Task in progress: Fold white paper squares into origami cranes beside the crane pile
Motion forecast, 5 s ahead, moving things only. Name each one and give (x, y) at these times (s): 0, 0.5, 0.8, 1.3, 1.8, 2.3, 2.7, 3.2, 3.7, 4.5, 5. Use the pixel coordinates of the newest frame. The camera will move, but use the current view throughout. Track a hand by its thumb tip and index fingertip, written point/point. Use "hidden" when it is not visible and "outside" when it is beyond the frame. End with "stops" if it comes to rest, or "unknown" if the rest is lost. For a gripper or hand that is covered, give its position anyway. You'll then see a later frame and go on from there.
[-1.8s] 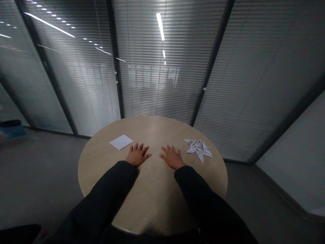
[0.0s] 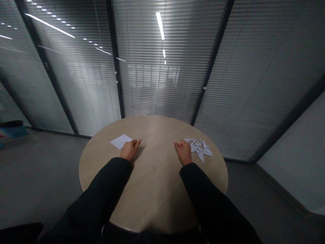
left hand: (140, 140)/(137, 149) (144, 146)/(146, 145) (153, 152)/(154, 145) (152, 155)/(150, 146) unknown
right hand: (175, 142)/(180, 148) (173, 144)/(171, 144) (167, 150)/(165, 144) (161, 155)/(163, 145) unknown

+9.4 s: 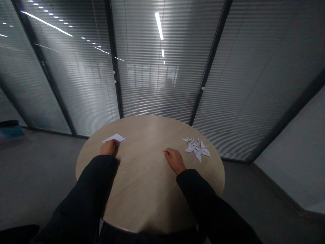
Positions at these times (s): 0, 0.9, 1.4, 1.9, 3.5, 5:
stack of white paper squares: (115, 138) (106, 139) stops
white origami paper sheet: hidden (116, 138) (115, 139) (117, 136) (145, 142) (150, 144)
left hand: (118, 142)/(117, 143) (115, 138)/(114, 140) (110, 134)/(110, 136) (111, 133)/(112, 133) (141, 136)/(143, 140) (147, 143)/(145, 141)
right hand: (165, 152)/(163, 152) (166, 153)/(163, 153) (165, 153)/(163, 153) (165, 153)/(162, 153) (148, 143)/(149, 139) (152, 142)/(152, 142)

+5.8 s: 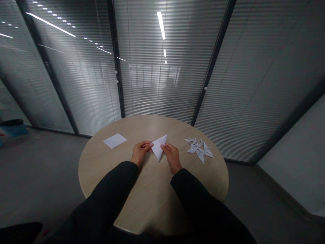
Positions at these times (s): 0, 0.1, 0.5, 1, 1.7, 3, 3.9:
white origami paper sheet: (159, 146) (159, 146) (158, 147) (155, 145) (157, 146) (159, 154) (157, 150)
left hand: (155, 144)/(153, 144) (155, 144)/(153, 144) (153, 144)/(151, 144) (151, 142)/(149, 143) (154, 145)/(155, 146) (158, 151)/(157, 153) (156, 149)/(153, 146)
right hand: (161, 145)/(160, 147) (161, 145)/(160, 146) (160, 146)/(159, 146) (156, 149)/(158, 148) (163, 144)/(161, 145) (164, 143)/(164, 144) (167, 142)/(169, 142)

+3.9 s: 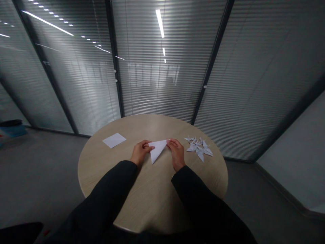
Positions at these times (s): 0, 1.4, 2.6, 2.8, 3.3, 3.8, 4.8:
white origami paper sheet: (157, 149) (155, 148) (152, 147) (153, 147) (154, 143) (159, 139) (150, 139)
left hand: (156, 147)/(153, 145) (152, 143)/(149, 141) (150, 141)/(148, 141) (151, 142)/(148, 140) (157, 150)/(153, 144) (153, 146)/(149, 144) (143, 137)/(142, 136)
right hand: (167, 140)/(168, 140) (160, 144)/(160, 143) (163, 142)/(163, 143) (164, 142)/(164, 143) (164, 141)/(165, 143) (171, 139)/(171, 140) (154, 151)/(156, 151)

